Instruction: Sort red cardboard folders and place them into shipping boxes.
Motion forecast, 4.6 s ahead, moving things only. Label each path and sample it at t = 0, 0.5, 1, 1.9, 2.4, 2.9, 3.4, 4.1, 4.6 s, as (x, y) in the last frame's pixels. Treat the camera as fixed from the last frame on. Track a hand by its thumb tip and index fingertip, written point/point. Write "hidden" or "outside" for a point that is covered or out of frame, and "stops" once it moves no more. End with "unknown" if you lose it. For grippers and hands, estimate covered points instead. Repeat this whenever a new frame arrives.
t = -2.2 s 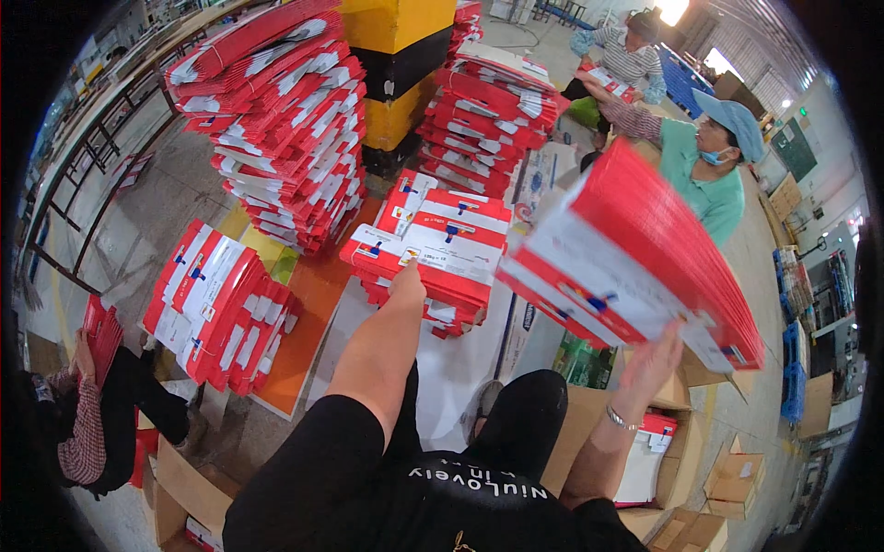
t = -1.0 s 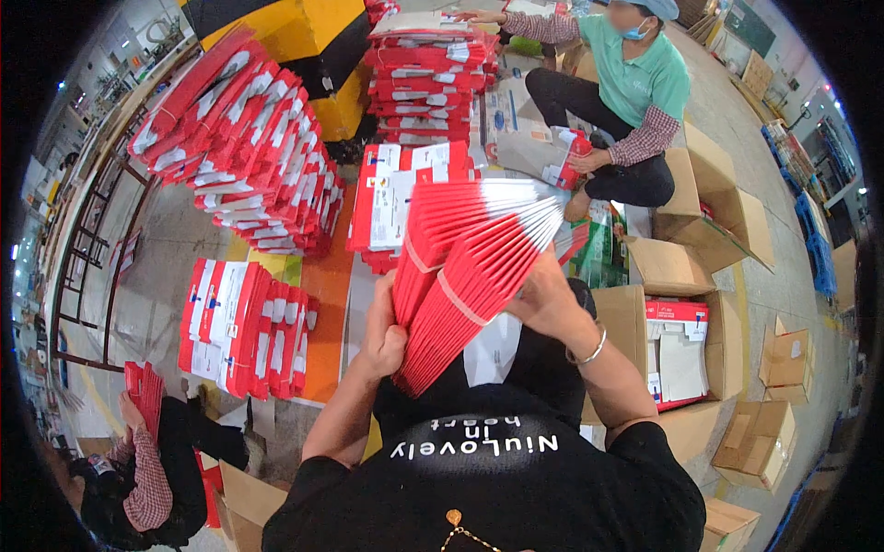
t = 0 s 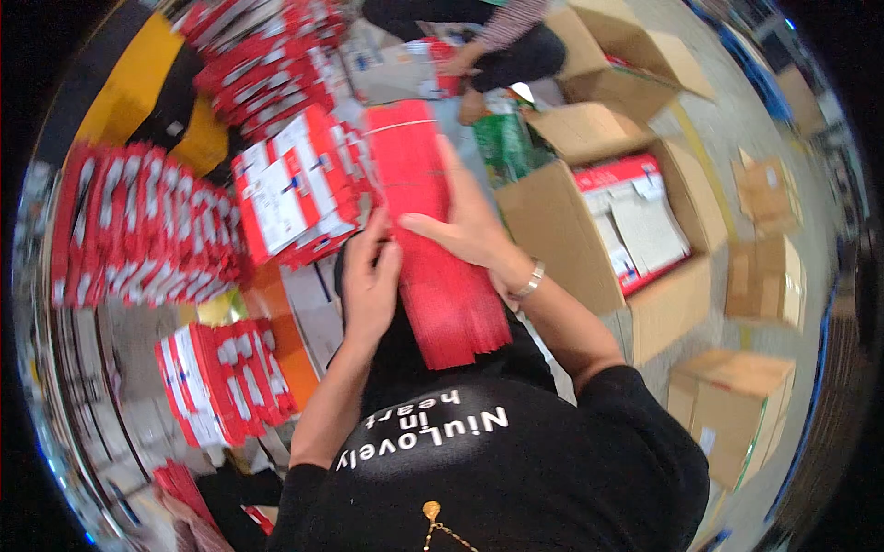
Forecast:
banded bundle of red and white folders: (450, 235) (452, 225) (454, 222) (458, 232) (448, 229) (441, 226) (434, 226) stops
banded bundle of red and white folders: (417, 241) (411, 240) (420, 236) (404, 236) (401, 244) (385, 246) (380, 248) stops
left hand: (394, 249)/(379, 212) (383, 263)/(375, 249) (450, 274)/(408, 266) (372, 270)/(360, 245) (404, 281)/(373, 259) (372, 271)/(355, 259) (385, 279)/(374, 265) (387, 274)/(368, 265) (387, 275)/(372, 246)
right hand: (404, 222)/(444, 137) (415, 233)/(418, 170) (431, 231)/(436, 168) (404, 233)/(410, 170) (405, 242)/(402, 187) (395, 240)/(390, 188) (396, 237)/(386, 193) (400, 235)/(389, 196) (408, 230)/(395, 195)

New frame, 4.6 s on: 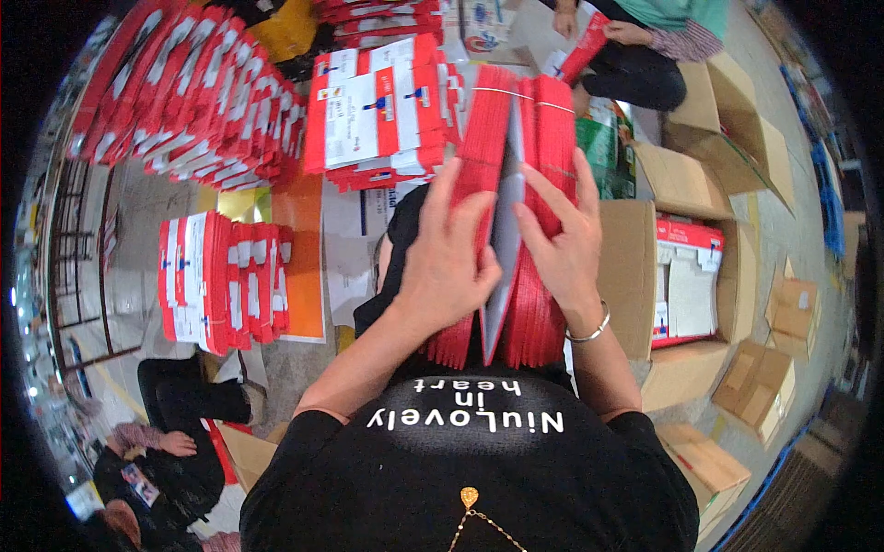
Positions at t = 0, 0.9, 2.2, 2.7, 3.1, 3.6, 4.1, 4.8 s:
banded bundle of red and white folders: (548, 221) (545, 226) (533, 224) (529, 216) (527, 215) (522, 218) (508, 220) (508, 219)
banded bundle of red and white folders: (483, 214) (470, 211) (440, 221) (439, 214) (439, 215) (434, 216) stops
left hand: (479, 246)/(482, 211) (478, 245)/(471, 227) (474, 246)/(469, 215) (478, 247)/(470, 229) (476, 246)/(477, 213) (463, 249)/(482, 215) (494, 253)/(468, 230) (502, 251)/(472, 224)
right hand: (520, 210)/(527, 170) (494, 215)/(505, 169) (516, 211)/(545, 149) (512, 204)/(534, 147) (521, 200)/(538, 146) (524, 208)/(538, 144) (507, 211)/(515, 151) (510, 212)/(519, 154)

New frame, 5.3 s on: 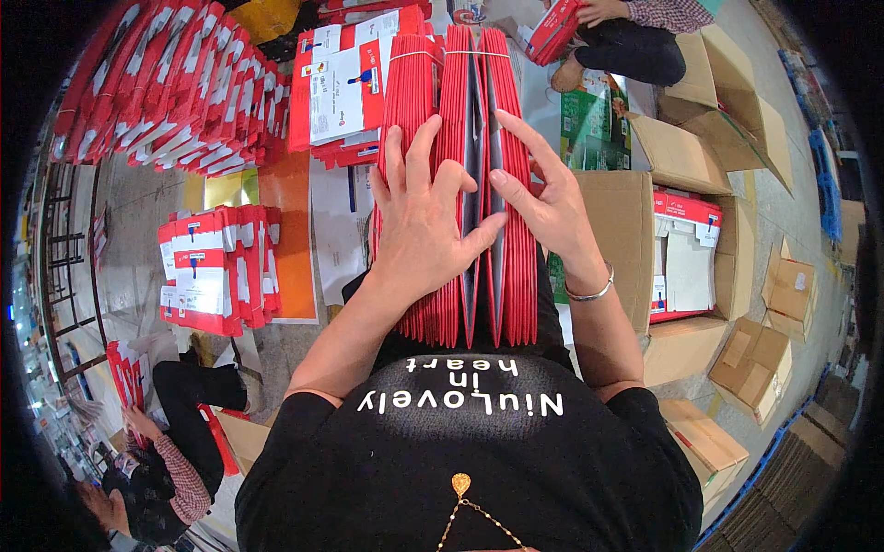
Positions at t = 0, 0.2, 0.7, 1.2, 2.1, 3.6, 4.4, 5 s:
banded bundle of red and white folders: (490, 186) (491, 187) (487, 187) (485, 185) (468, 189) (478, 196) (461, 189) (429, 206)
banded bundle of red and white folders: (410, 188) (408, 188) (410, 188) (405, 188) (398, 189) (398, 201) (391, 198) (380, 205)
left hand: (471, 214)/(463, 184) (467, 213)/(461, 179) (472, 213)/(463, 185) (468, 211)/(460, 187) (478, 216)/(462, 181) (406, 171)/(355, 141) (399, 161)/(385, 107) (392, 98)/(369, 76)
right hand: (492, 177)/(503, 117) (499, 176)/(508, 117) (499, 170)/(501, 117) (511, 167)/(506, 117) (490, 173)/(493, 118) (554, 153)/(477, 125) (480, 87)/(488, 39) (417, 132)/(428, 90)

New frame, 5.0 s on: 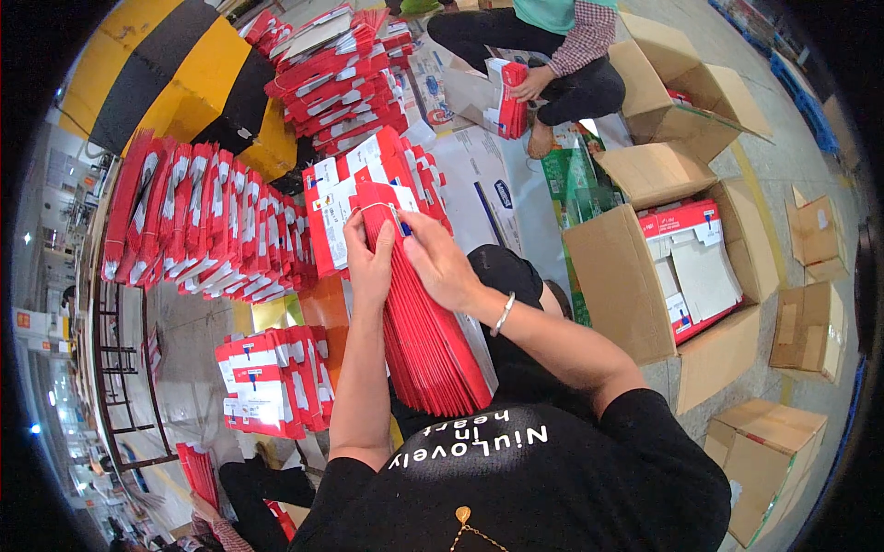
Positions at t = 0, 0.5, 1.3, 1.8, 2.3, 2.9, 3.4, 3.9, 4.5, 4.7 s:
banded bundle of red and white folders: (431, 304) (430, 302) (436, 295) (436, 296) (443, 283) (498, 276) stops
banded bundle of red and white folders: (398, 310) (392, 313) (402, 308) (399, 313) (407, 302) (419, 295) stops
left hand: (384, 223)/(364, 207) (382, 225)/(361, 211) (407, 221)/(378, 216) (380, 239)/(348, 225) (386, 239)/(355, 237) (401, 200)/(393, 199) (397, 205)/(396, 203) (396, 212)/(392, 208) (425, 296)/(367, 260) (412, 292)/(373, 257)
right hand: (407, 247)/(408, 210) (407, 217)/(409, 206) (431, 206)/(425, 194) (453, 242)/(410, 231) (442, 303)/(415, 312) (428, 207)/(407, 192) (408, 209)/(413, 198) (426, 236)/(430, 233) (518, 253)/(475, 250) (507, 276)/(489, 277)

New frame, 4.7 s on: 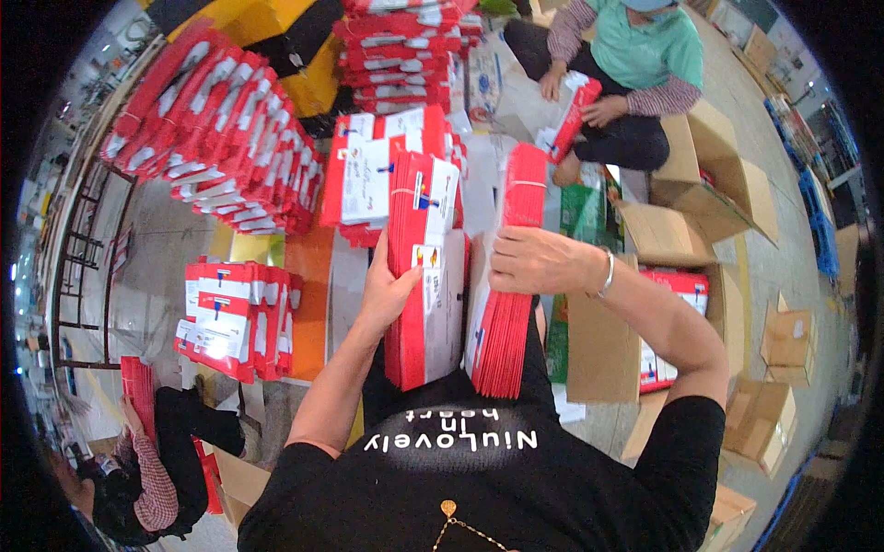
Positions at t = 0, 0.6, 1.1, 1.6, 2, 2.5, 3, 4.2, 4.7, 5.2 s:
banded bundle of red and white folders: (504, 273) (558, 194) (489, 287) (637, 310) (686, 338) (673, 320) (675, 324) (677, 311) stops
banded bundle of red and white folders: (423, 269) (451, 277) (409, 339) hidden hidden hidden hidden hidden hidden hidden
banded bundle of red and white folders: (370, 163) (370, 163) (370, 163) (370, 163) (370, 163) (370, 163) (370, 163) (381, 177) (392, 182) (366, 133)
left hand: (418, 267)/(390, 222) (411, 242)/(413, 225) (429, 256)/(432, 247) (603, 305)/(602, 286) (650, 340)/(646, 326) (455, 260)/(467, 246) (394, 253)/(405, 244) (337, 179)/(312, 184) (349, 180)/(341, 184) (313, 138)/(306, 134)
right hand: (518, 280)/(501, 276) (632, 225)/(606, 221) (541, 283)/(552, 289) (687, 310)/(695, 303) (726, 330)/(729, 317) (636, 310)/(646, 295) (656, 306)/(669, 292) (437, 168)/(435, 191) (436, 161)/(445, 183) (439, 123)/(439, 137)

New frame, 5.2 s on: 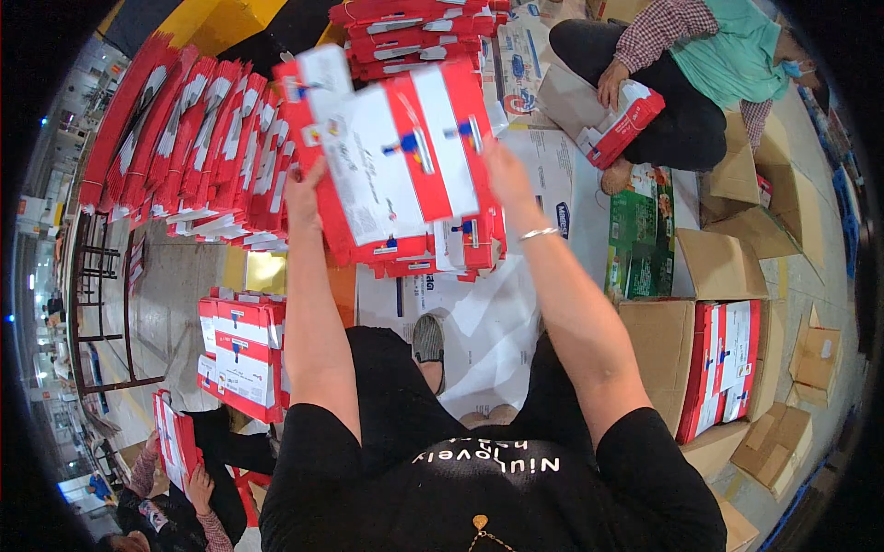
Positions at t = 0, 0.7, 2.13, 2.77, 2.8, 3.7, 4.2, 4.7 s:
banded bundle of red and white folders: (387, 152) (261, 143) (496, 311) (458, 326) (463, 325) (577, 357) (561, 357) (553, 361)
banded bundle of red and white folders: (449, 246) (414, 175) (538, 406) (566, 399) (562, 400) (623, 386) (613, 393) (604, 399)
left hand: (321, 160)/(313, 152) (279, 169)/(298, 149) (506, 366)/(468, 343) (467, 354)/(435, 341) (469, 355)/(437, 341) (568, 386)/(560, 356) (532, 375)/(509, 355) (544, 394)/(518, 360)
right hand: (480, 139)/(478, 150) (449, 194)/(482, 194) (537, 381)/(523, 384) (564, 369)/(558, 367) (561, 368)/(555, 366) (593, 334)/(629, 279) (569, 344)/(614, 288) (554, 350)/(598, 292)

